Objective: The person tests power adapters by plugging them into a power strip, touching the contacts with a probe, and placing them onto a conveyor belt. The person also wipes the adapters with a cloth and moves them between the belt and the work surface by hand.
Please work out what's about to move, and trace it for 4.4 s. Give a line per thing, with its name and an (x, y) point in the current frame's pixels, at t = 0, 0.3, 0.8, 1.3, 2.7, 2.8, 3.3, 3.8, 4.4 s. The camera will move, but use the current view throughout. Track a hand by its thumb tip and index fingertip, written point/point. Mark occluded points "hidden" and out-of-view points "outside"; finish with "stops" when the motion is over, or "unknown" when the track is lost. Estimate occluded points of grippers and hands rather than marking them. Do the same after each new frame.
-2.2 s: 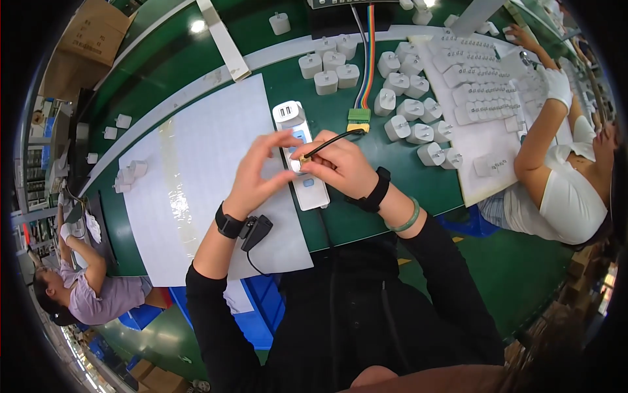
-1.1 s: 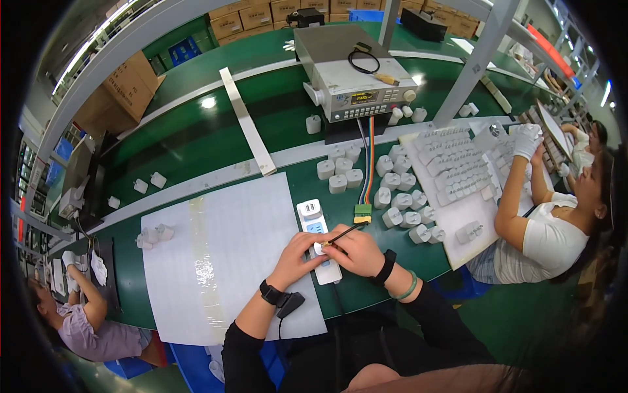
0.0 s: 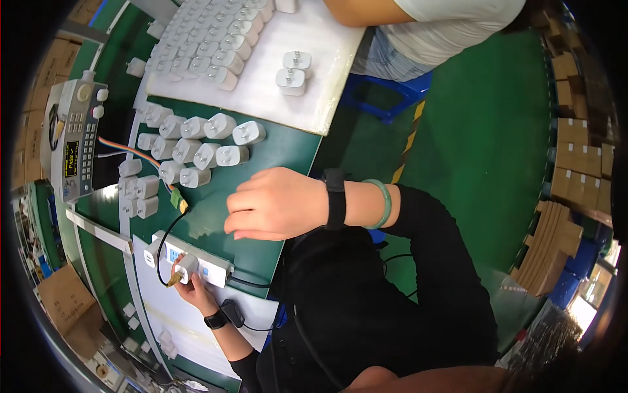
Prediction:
black test cable with yellow probe plug: (174, 280) (174, 280) (176, 272) (141, 269) (162, 232) (161, 232) (153, 243) (152, 242) (124, 263)
white USB power adapter: (185, 267) (186, 264) (202, 253) (207, 240) (121, 181) stops
white USB power adapter: (153, 256) (153, 256) (153, 256) (153, 256) (153, 256) (153, 256) (153, 256) (153, 256) (160, 246)
white USB power adapter: (129, 309) (129, 309) (129, 309) (129, 309) (132, 294) (133, 293) (133, 280) (189, 261) (196, 261)
left hand: (192, 272)/(174, 260) (191, 268)/(174, 257) (211, 256)/(192, 245) (213, 252)/(195, 240) (128, 275)/(129, 277) (132, 274)/(132, 276) (148, 268)/(135, 258) (209, 258)/(187, 244) (180, 233)/(166, 225)
right hand: (241, 235)/(238, 226) (237, 237)/(231, 227) (198, 272)/(186, 261) (158, 262)/(153, 260) (171, 222)/(167, 221) (171, 222)/(167, 220) (163, 235)/(156, 234) (165, 238)/(160, 233) (136, 259)/(134, 255)

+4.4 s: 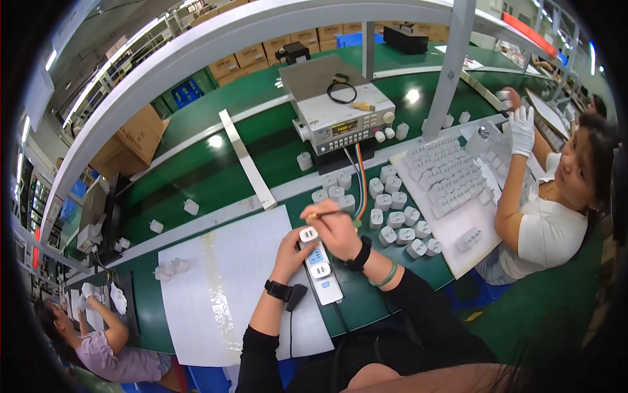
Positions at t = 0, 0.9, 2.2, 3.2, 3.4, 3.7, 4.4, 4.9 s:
black test cable with yellow probe plug: (312, 216) (324, 266) (325, 265) (317, 223) (319, 227) (314, 232) (321, 223) (312, 226)
white USB power adapter: (308, 235) (281, 163) (294, 163) (294, 163) (294, 163) (294, 163) hidden hidden
white USB power adapter: (321, 270) (321, 270) (321, 270) (329, 268) (299, 237) (280, 159) (302, 159) (302, 159)
white USB power adapter: (191, 206) (191, 206) (308, 234) stops
white USB power adapter: hidden hidden hidden hidden hidden hidden (192, 254) (318, 261)
left hand: (315, 243)/(310, 227) (279, 170)/(277, 153) (311, 243)/(309, 220) (327, 280)/(330, 260) (304, 246)/(297, 223) (282, 166)/(276, 150) (192, 259)/(192, 253) (321, 272)/(311, 253)
right hand: (310, 223)/(306, 218) (325, 273)/(320, 266) (325, 270)/(321, 265) (318, 229)/(314, 226) (320, 230)/(314, 226) (315, 236)/(310, 232) (319, 230)/(316, 227) (314, 232)/(312, 229)

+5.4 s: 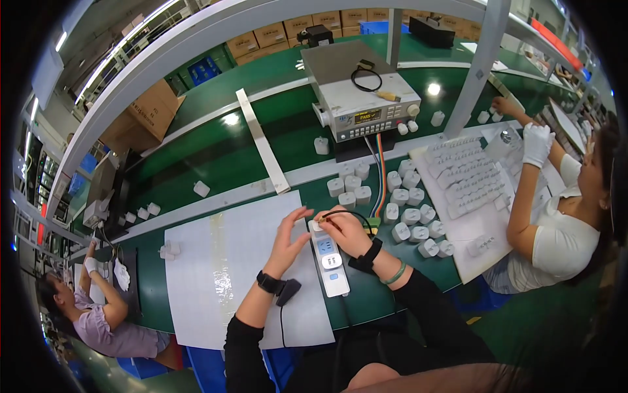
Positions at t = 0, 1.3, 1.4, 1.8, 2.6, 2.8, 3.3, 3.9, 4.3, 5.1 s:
black test cable with yellow probe plug: (322, 219) (334, 262) (338, 262) (336, 261) (333, 258) (331, 256) (327, 216) (327, 223) (329, 217) (320, 217)
white USB power adapter: (316, 226) (296, 153) (309, 151) (309, 151) (309, 151) (309, 151) (309, 151) (309, 151) (309, 151) hidden
white USB power adapter: (332, 261) (332, 261) (332, 261) (332, 261) (332, 261) (326, 261) (334, 261) (315, 156) (325, 148) (325, 148)
white USB power adapter: (201, 189) (201, 189) (201, 189) (225, 181) (318, 225) stops
white USB power adapter: (174, 249) (174, 249) (174, 249) (174, 249) (174, 249) (174, 249) (174, 249) (174, 249) (174, 249) (311, 251)
left hand: (314, 237)/(311, 217) (298, 166)/(298, 149) (294, 161)/(293, 145) (221, 185)/(218, 182) (317, 243)/(310, 222) (329, 267)/(329, 246) (333, 271)/(334, 250) (313, 159)/(306, 143) (210, 192)/(212, 187) (309, 259)/(306, 241)
right hand: (323, 224)/(321, 220) (335, 269)/(330, 261) (338, 268)/(332, 260) (336, 268)/(330, 260) (335, 262)/(330, 256) (334, 260)/(330, 252) (330, 220)/(325, 216) (327, 227)/(321, 220) (328, 222)/(324, 218) (323, 223)/(320, 217)

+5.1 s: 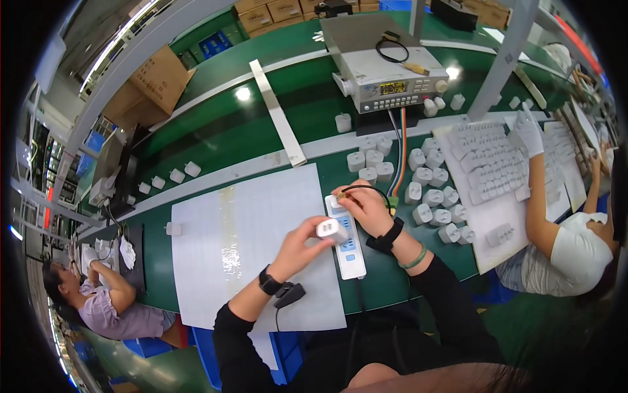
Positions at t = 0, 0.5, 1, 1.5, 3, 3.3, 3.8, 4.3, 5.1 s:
black test cable with yellow probe plug: (341, 195) (342, 194) (344, 196) (359, 236) (353, 241) (352, 240) (352, 240) (345, 194) (348, 202)
white USB power adapter: (336, 202) (336, 202) (338, 203) (342, 200) (345, 118) stops
white USB power adapter: (331, 231) (351, 241) (349, 242) (349, 242) (349, 242) (349, 242) (346, 245) (351, 240) (335, 119)
white USB power adapter: (192, 169) (192, 169) (192, 169) (192, 169) (315, 176) (338, 198) (341, 202) stops
left hand: (327, 239)/(324, 219) (347, 251)/(349, 226) (344, 212)/(341, 192) (346, 214)/(345, 194) (311, 187)/(308, 167) (339, 213)/(337, 191) (347, 253)/(349, 226) (349, 250)/(355, 228) (267, 132)/(269, 127)
right hand: (344, 200)/(341, 195) (343, 202)/(340, 196) (346, 203)/(343, 197) (361, 240)/(357, 234) (353, 253)/(345, 240) (352, 253)/(344, 239) (357, 244)/(353, 234) (348, 200)/(346, 195) (350, 210)/(344, 202)

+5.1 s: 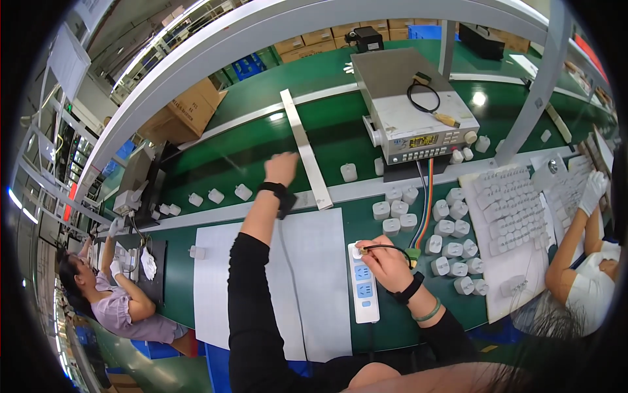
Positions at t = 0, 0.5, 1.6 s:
black test cable with yellow probe plug: (364, 250) (363, 244) (377, 248)
white USB power adapter: (242, 192) (297, 227) (363, 287)
left hand: (289, 168)/(291, 163) (302, 235)/(291, 218) (365, 256)/(362, 238)

